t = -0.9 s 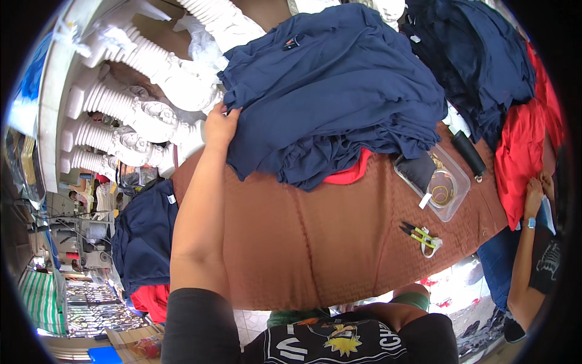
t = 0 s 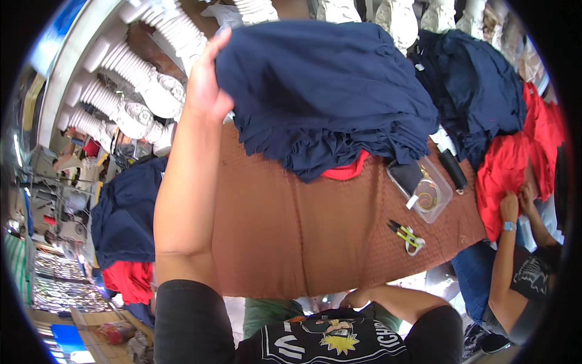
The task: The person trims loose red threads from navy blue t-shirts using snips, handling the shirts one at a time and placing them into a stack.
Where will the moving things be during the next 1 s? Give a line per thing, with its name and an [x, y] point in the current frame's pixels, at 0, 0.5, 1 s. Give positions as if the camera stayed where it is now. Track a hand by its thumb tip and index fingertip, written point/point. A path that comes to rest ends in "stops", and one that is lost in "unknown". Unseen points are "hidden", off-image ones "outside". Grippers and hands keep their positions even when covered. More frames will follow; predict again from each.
navy blue t-shirt: [314, 77] [250, 158] [228, 243]
right hand: [346, 313]/[337, 311] [234, 274]/[264, 236] [272, 360]/[262, 342]

